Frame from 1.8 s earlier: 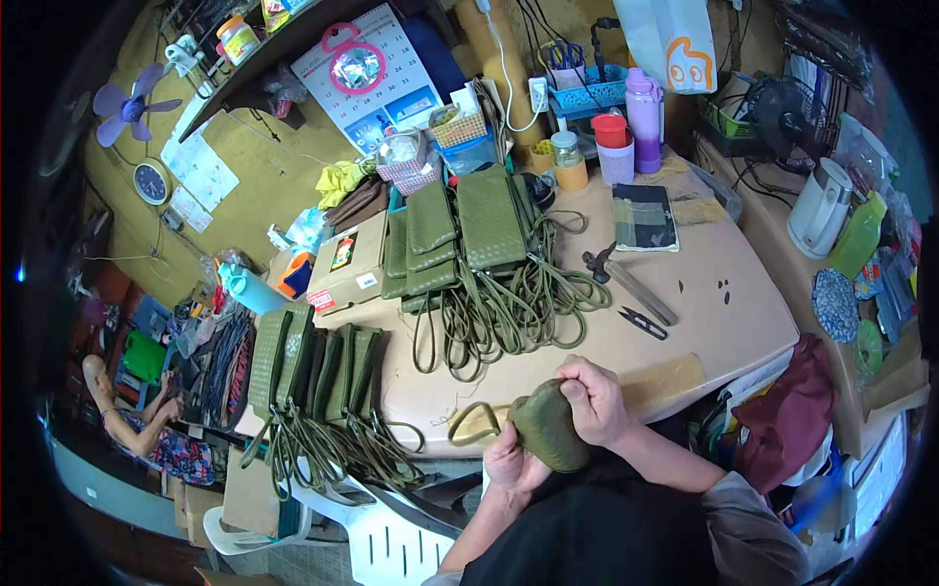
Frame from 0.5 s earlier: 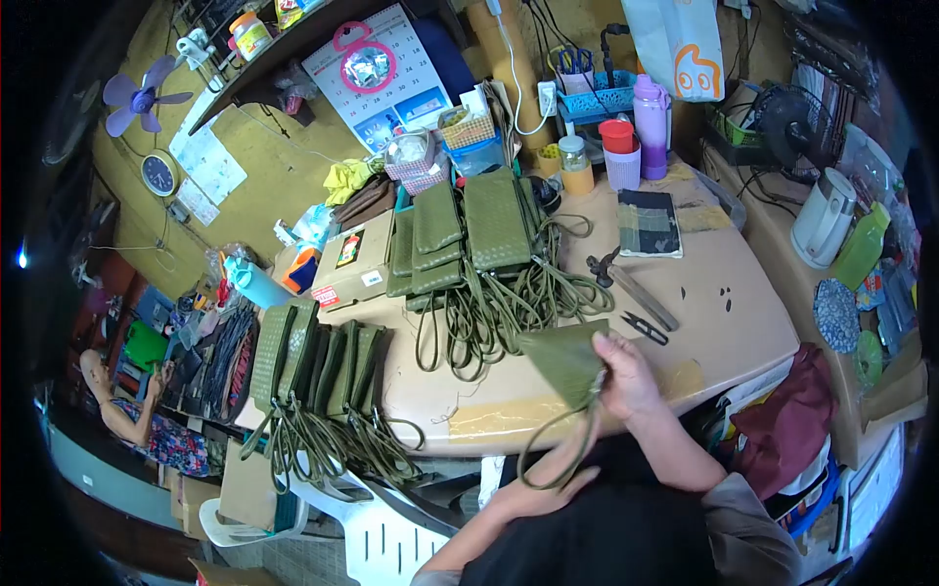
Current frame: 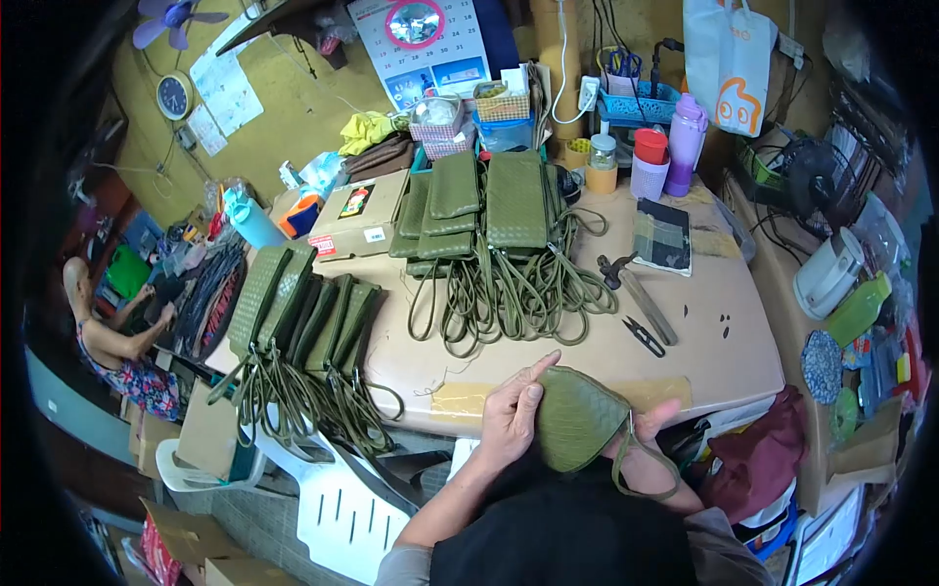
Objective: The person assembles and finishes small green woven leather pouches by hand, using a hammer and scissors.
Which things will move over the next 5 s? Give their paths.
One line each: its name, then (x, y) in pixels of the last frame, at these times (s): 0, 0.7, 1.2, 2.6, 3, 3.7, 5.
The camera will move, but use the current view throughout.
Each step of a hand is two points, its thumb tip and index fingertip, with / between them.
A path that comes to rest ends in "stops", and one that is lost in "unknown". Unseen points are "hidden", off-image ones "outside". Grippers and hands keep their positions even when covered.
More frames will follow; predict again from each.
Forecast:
green woven leather pouch with wrist strap: (577, 418) (578, 418) (600, 413) (605, 432) (618, 395) (579, 417) (573, 381)
left hand: (539, 382)/(550, 356) (545, 382)/(551, 359) (603, 433)/(564, 357) (591, 437)/(569, 441) (588, 414)/(571, 419) (555, 378)/(574, 378) (590, 378)/(567, 333)
right hand: (668, 393)/(575, 383) (608, 345)/(597, 334) (611, 347)/(595, 332) (578, 423)/(564, 402) (600, 367)/(601, 358) (566, 391)/(570, 366) (562, 346)/(562, 333)

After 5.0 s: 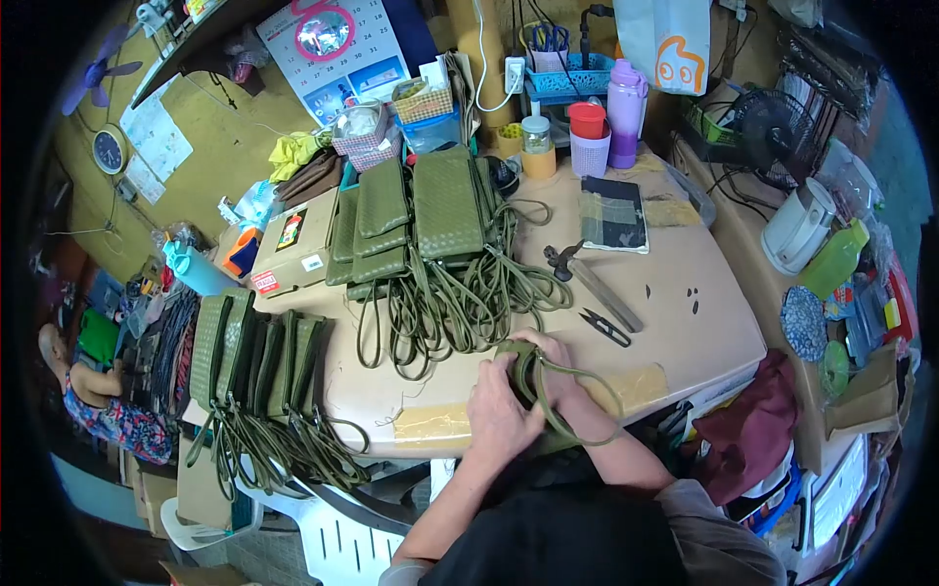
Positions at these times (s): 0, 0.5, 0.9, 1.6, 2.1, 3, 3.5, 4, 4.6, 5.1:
green woven leather pouch with wrist strap: (531, 393) (531, 383) (543, 408) (545, 415) (556, 410) (536, 410) (531, 405) (529, 406) (561, 399) (558, 406)
left hand: (548, 388)/(513, 346) (546, 405)/(542, 362) (506, 365)/(515, 361) (511, 389)/(501, 396) (539, 379)/(527, 386) (505, 361)/(525, 362) (495, 362)/(500, 360) (493, 359)/(494, 360) (541, 376)/(529, 378) (532, 376)/(514, 387)
right hand: (514, 356)/(512, 341) (527, 354)/(517, 336) (521, 368)/(525, 356) (519, 384)/(509, 379) (544, 364)/(529, 353) (521, 373)/(515, 364) (512, 363)/(509, 354) (510, 363)/(506, 359) (555, 337)/(554, 333) (528, 357)/(520, 338)

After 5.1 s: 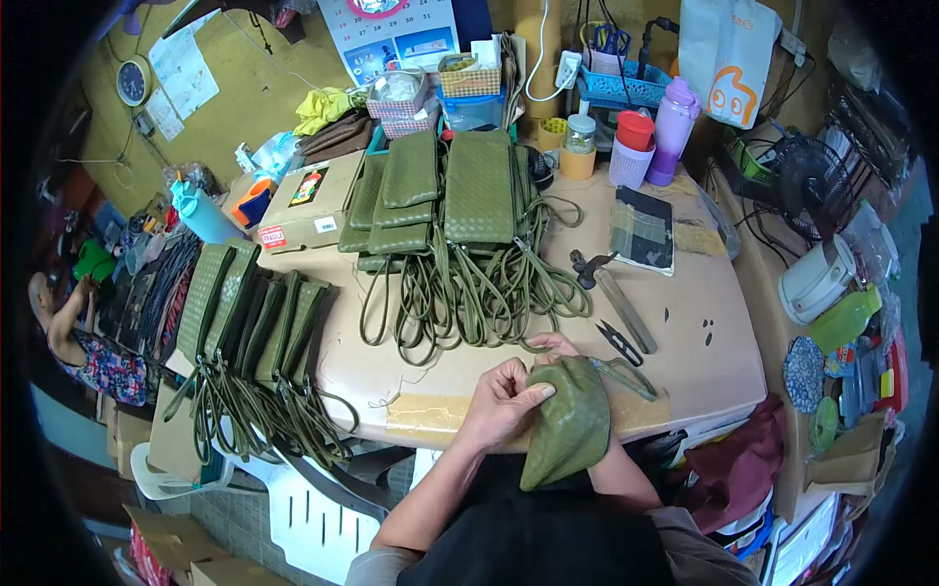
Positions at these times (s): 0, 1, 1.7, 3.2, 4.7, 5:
green woven leather pouch with wrist strap: (568, 419) (569, 418) (528, 434) (516, 419) (510, 399) (461, 399)
left hand: (547, 384)/(526, 392) (554, 394)/(540, 398) (507, 395)/(497, 396) (483, 370)/(494, 357) (443, 413)/(493, 403) (483, 408)/(488, 383)
right hand: (546, 364)/(539, 342) (552, 364)/(552, 356) (555, 387)/(544, 371) (499, 371)/(489, 365) (571, 417)/(577, 403) (537, 413)/(549, 393)

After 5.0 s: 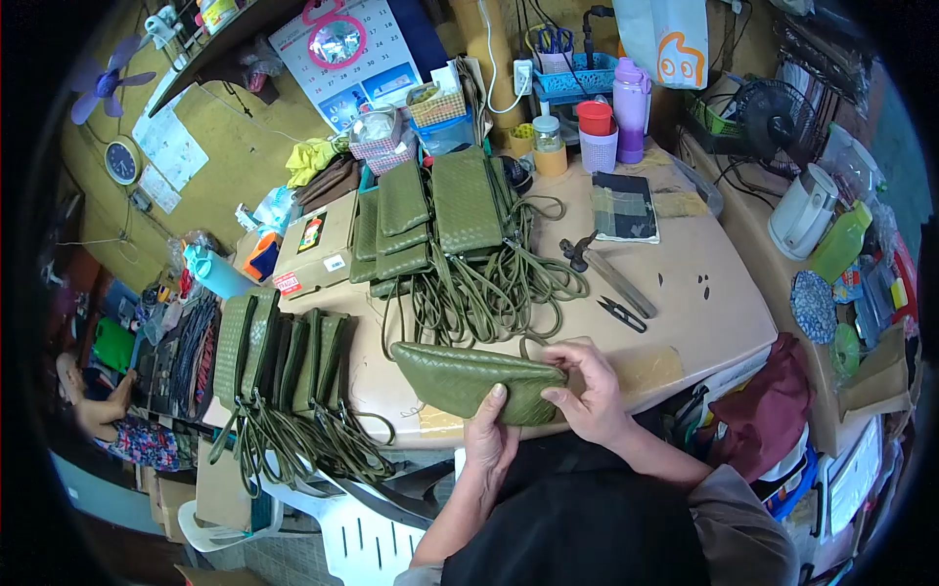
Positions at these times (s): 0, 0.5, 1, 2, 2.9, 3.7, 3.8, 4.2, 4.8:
green woven leather pouch with wrist strap: (477, 382) (469, 392) (476, 393) (482, 410) (530, 395) (552, 399) (553, 390) (552, 381) (558, 379)
left hand: (499, 389)/(501, 369) (515, 403)/(501, 371) (526, 405)/(512, 375) (486, 411)/(486, 387) (529, 451)/(520, 424) (503, 380)/(497, 378) (509, 378)/(505, 364) (545, 408)/(537, 371) (571, 417)/(558, 369)
right hand: (544, 380)/(551, 360) (551, 366)/(553, 351) (542, 382)/(542, 363) (519, 389)/(525, 384) (553, 345)/(557, 357) (566, 363)/(578, 351) (560, 363)/(568, 337) (558, 427)/(566, 365) (580, 416)/(592, 359)

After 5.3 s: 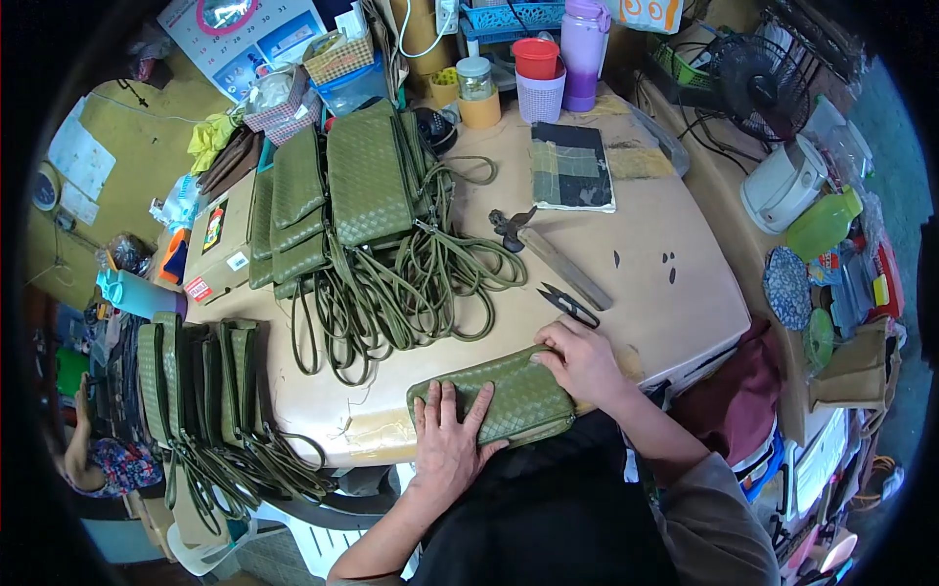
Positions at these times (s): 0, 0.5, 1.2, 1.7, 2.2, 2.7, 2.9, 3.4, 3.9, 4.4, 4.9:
green woven leather pouch with wrist strap: (494, 401) (486, 402) (476, 409) (476, 411) (477, 410) (477, 413) stops
hammer with wooden handle: (553, 259) (555, 257) (599, 299) (582, 361) (585, 360) (550, 363) (533, 373) (498, 380) (466, 383) (425, 377) (459, 377)
right hand: (539, 358)/(545, 345) (562, 329)/(572, 314) (599, 337)/(606, 303) (592, 381)/(603, 360) (588, 380)/(603, 358) (554, 387)/(574, 365) (541, 385)/(561, 361) (504, 394)/(523, 369) (471, 400)/(488, 374) (436, 397)/(453, 373) (472, 396)/(489, 373)

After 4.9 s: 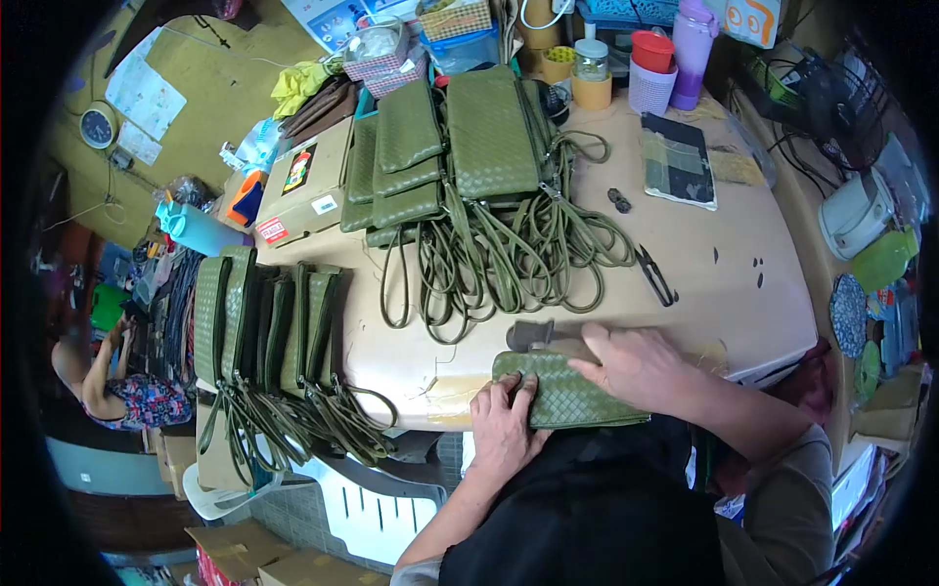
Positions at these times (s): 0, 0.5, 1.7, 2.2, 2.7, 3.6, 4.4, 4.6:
green woven leather pouch with wrist strap: (568, 390) (574, 387) (517, 387) (574, 397) (571, 397) (565, 404) (573, 397) (574, 396)
hammer with wooden handle: (572, 346) (654, 358) (668, 364) (639, 355) (630, 357) (533, 367) (674, 368) (695, 328)
left hand: (547, 426)/(533, 377) (524, 406)/(494, 387) (592, 403)/(587, 391) (544, 403)/(523, 366) (584, 432)/(575, 388) (579, 431)/(556, 390) (571, 438)/(560, 389) (512, 445)/(530, 397)
right hand: (584, 366)/(602, 345) (660, 382)/(674, 360) (673, 388)/(677, 343) (649, 380)/(647, 332) (641, 390)/(628, 343) (543, 379)/(503, 343) (681, 385)/(675, 340) (700, 359)/(698, 309)

